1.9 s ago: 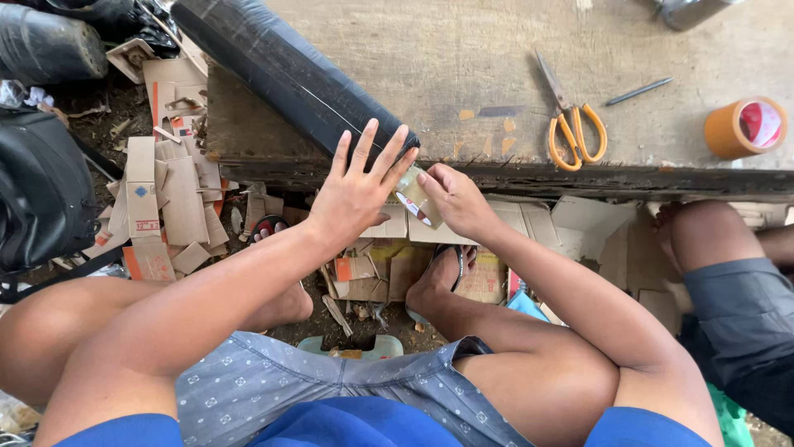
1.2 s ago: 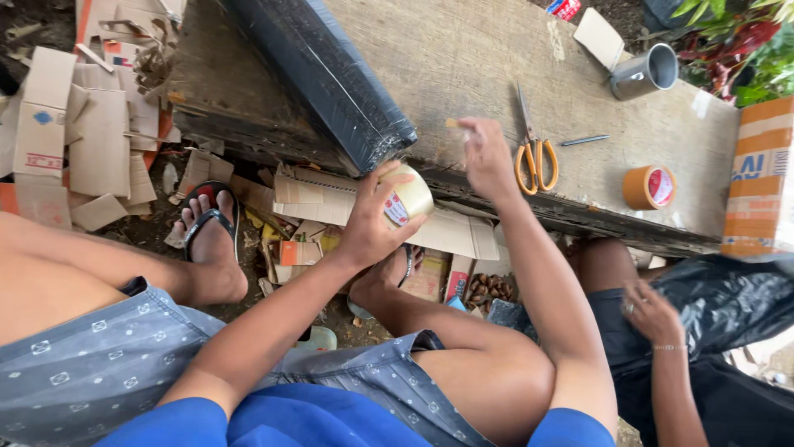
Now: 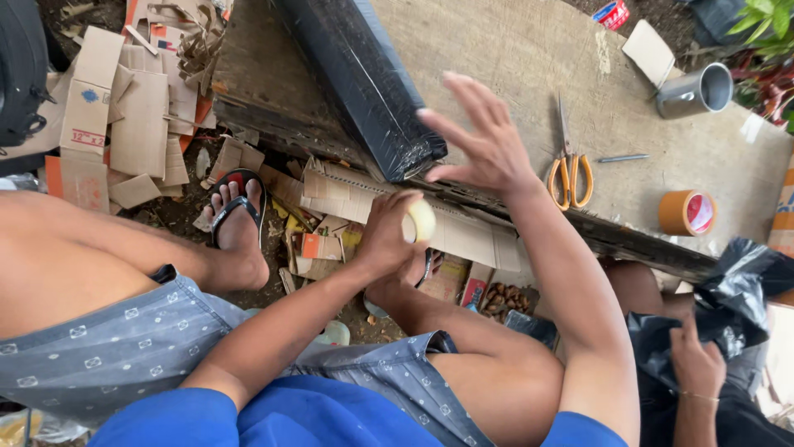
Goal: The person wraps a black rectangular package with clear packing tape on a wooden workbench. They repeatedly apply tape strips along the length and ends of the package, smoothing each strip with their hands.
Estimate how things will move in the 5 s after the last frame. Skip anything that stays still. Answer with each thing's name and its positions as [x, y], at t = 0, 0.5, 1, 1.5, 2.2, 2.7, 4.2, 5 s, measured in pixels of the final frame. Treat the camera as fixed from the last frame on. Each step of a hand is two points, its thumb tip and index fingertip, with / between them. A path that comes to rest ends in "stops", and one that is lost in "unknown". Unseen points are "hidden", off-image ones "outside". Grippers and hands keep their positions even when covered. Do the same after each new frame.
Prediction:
black wrapped rectangular package: [362, 77] [343, 52] [370, 2] outside outside outside [381, 62] [341, 94]
roll of clear packing tape: [417, 223] [382, 270] [168, 172] [242, 169] [266, 191] [360, 191] [310, 268] [234, 158]
left hand: [424, 248]/[418, 199] [376, 298]/[389, 252] [213, 225]/[189, 105] [273, 211]/[251, 95] [281, 236]/[250, 100] [365, 250]/[393, 111] [331, 238]/[365, 182] [236, 131]/[258, 37]
right hand: [428, 186]/[424, 118] [408, 187]/[403, 119] [410, 116]/outside unknown

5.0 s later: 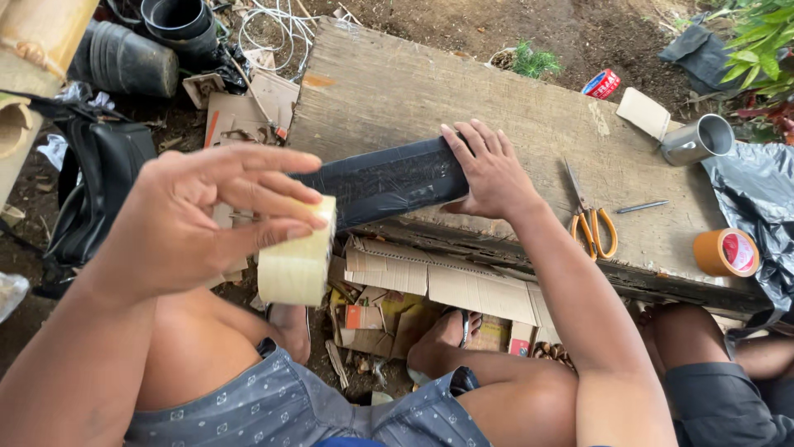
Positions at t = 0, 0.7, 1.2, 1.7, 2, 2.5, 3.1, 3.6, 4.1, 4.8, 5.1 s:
black wrapped rectangular package: [366, 189] [386, 172] stops
roll of clear packing tape: [298, 252] [356, 214] [409, 191] [459, 155] [444, 229] [457, 218] [465, 231] [454, 223] [440, 222] [435, 215] [433, 211]
left hand: [299, 233]/[311, 169] [362, 168]/[360, 128] [408, 141]/[400, 117] [432, 79]/[431, 61] [448, 139]/[445, 106] [436, 136]/[440, 105] [465, 128]/[462, 101] [456, 109]/[455, 109] [436, 119]/[418, 83] [418, 131]/[415, 108] [412, 134]/[409, 107]
right hand: [442, 213]/[443, 124] [479, 215]/[493, 146] [575, 248]/[577, 240] [451, 219]/[457, 169] [446, 232]/[440, 218] [457, 222]/[453, 223] [460, 245]/[459, 234] [449, 249]/[449, 232] [441, 246]/[437, 226] [447, 228]/[435, 220] [442, 222]/[433, 217]

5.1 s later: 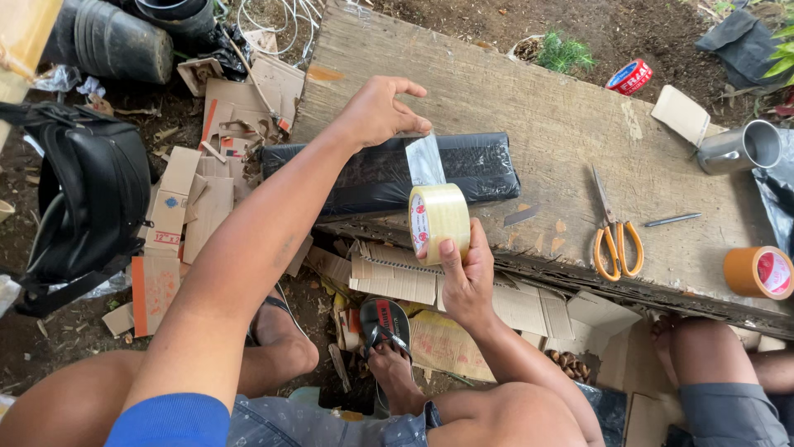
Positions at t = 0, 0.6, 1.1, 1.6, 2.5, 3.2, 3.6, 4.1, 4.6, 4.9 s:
black wrapped rectangular package: [391, 174] [391, 174] [395, 170] [408, 170] [419, 196] [382, 154] [384, 148] [380, 162] [391, 156] [395, 157]
roll of clear packing tape: [438, 223] [437, 223] [434, 226] [435, 232] [459, 218] [422, 158] [424, 201] [428, 222] [433, 130] [434, 176]
left hand: [422, 126]/[421, 93] [422, 135]/[410, 91] [378, 230]/[443, 135] [390, 218]/[438, 126] [422, 206]/[458, 148] [385, 200]/[383, 112] [385, 193]/[384, 104] [392, 210]/[418, 117] [395, 210]/[394, 110] [398, 199]/[391, 106]
right hand: [448, 240]/[439, 229] [444, 239]/[439, 232] [438, 248]/[433, 237] [436, 247]/[432, 239] [470, 242]/[461, 223] [432, 181]/[432, 182] [435, 204]/[434, 209] [442, 224]/[439, 227] [449, 158]/[441, 150] [453, 186]/[444, 192]

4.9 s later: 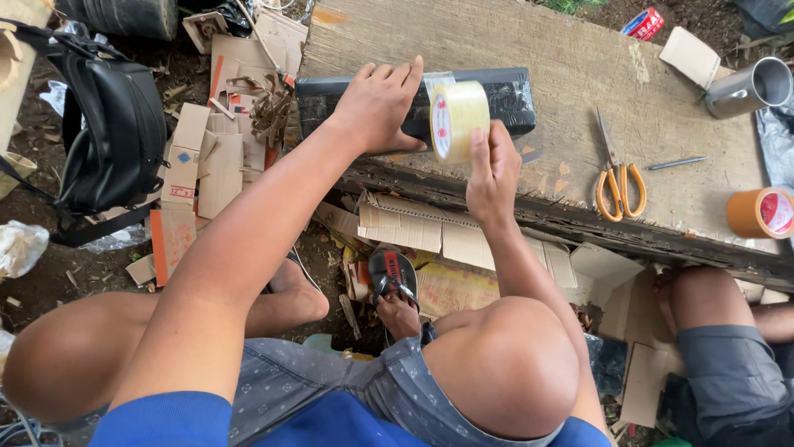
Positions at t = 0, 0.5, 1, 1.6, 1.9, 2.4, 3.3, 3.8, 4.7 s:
black wrapped rectangular package: [416, 108] [416, 105] [416, 103] [412, 88] [409, 87] [405, 84] [408, 98] stops
roll of clear packing tape: [459, 120] [450, 169] [464, 74] [455, 118] [449, 139] [437, 149] [446, 174] stops
small dark cutter blade: [531, 155] [531, 155] [531, 155] [531, 155] [531, 155] [531, 155] [528, 171] [526, 179] [473, 117]
left hand: [419, 151]/[415, 52] [421, 150]/[421, 53] [424, 109]/[418, 52] [416, 131]/[411, 36] [415, 137]/[410, 34] [481, 60]/[454, 16] [466, 184]/[449, 123] [461, 177]/[429, 129] [457, 170]/[423, 135]
right hand: [478, 129]/[467, 138] [460, 174]/[458, 180] [471, 103]/[463, 97] [473, 121]/[465, 126] [466, 138]/[460, 145] [448, 158]/[448, 167] [513, 165]/[512, 145] [530, 182]/[532, 171] [496, 131]/[482, 126]

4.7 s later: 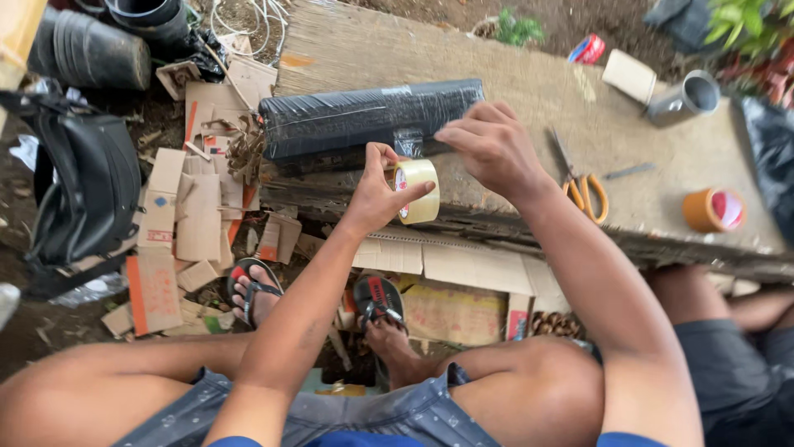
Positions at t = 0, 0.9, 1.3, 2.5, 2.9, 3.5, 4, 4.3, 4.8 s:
black wrapped rectangular package: [372, 124] [391, 124] [387, 124] [357, 133] stops
roll of clear packing tape: [414, 191] [416, 192] [412, 275] [424, 173] [423, 174] [415, 173] [424, 156] [424, 152] [428, 157]
small dark cutter blade: [437, 138] hidden hidden [477, 167] stops
left hand: [429, 187]/[393, 160] [431, 202]/[423, 164] [427, 253]/[429, 237] [406, 86]/[394, 28] [419, 79]/[420, 71] [396, 84]/[391, 84] [395, 92]/[388, 87] [397, 99]/[387, 92] [396, 146]/[411, 74]
right hand: [458, 148]/[445, 144] [399, 148]/[389, 90] [402, 166]/[386, 88] [426, 171]/[417, 176] [421, 178]/[419, 184] [431, 174]/[425, 186] [435, 159]/[433, 162] [436, 157]/[436, 158] [438, 163]/[436, 169]

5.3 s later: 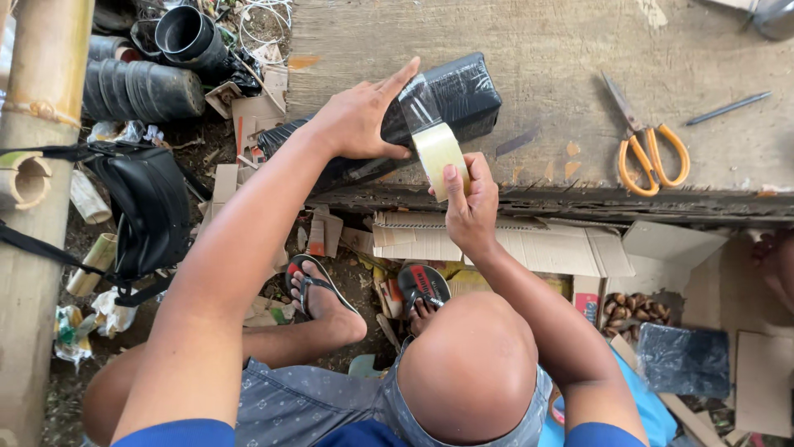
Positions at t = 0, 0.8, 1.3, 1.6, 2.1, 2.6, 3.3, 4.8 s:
black wrapped rectangular package: [382, 127] [369, 116] [367, 110] [372, 109] [383, 146] [385, 127] [387, 135] [370, 96]
roll of clear packing tape: [440, 161] [430, 90] [437, 148] [438, 163] [438, 127] [442, 145] [439, 147] [435, 165]
left hand: [404, 159]/[414, 55] [407, 160]/[391, 54] [409, 148]/[390, 48] [412, 142]/[394, 46] [408, 141]/[399, 95] [408, 172]/[398, 80] [404, 157]/[403, 74] [458, 38]/outside
right hand: [452, 167]/[447, 169] [439, 108]/[433, 101] [449, 151]/[443, 150] [448, 167]/[447, 168] [452, 140]/[451, 122] [455, 157]/[457, 159] [444, 174]/[446, 156] [445, 161]/[446, 173]

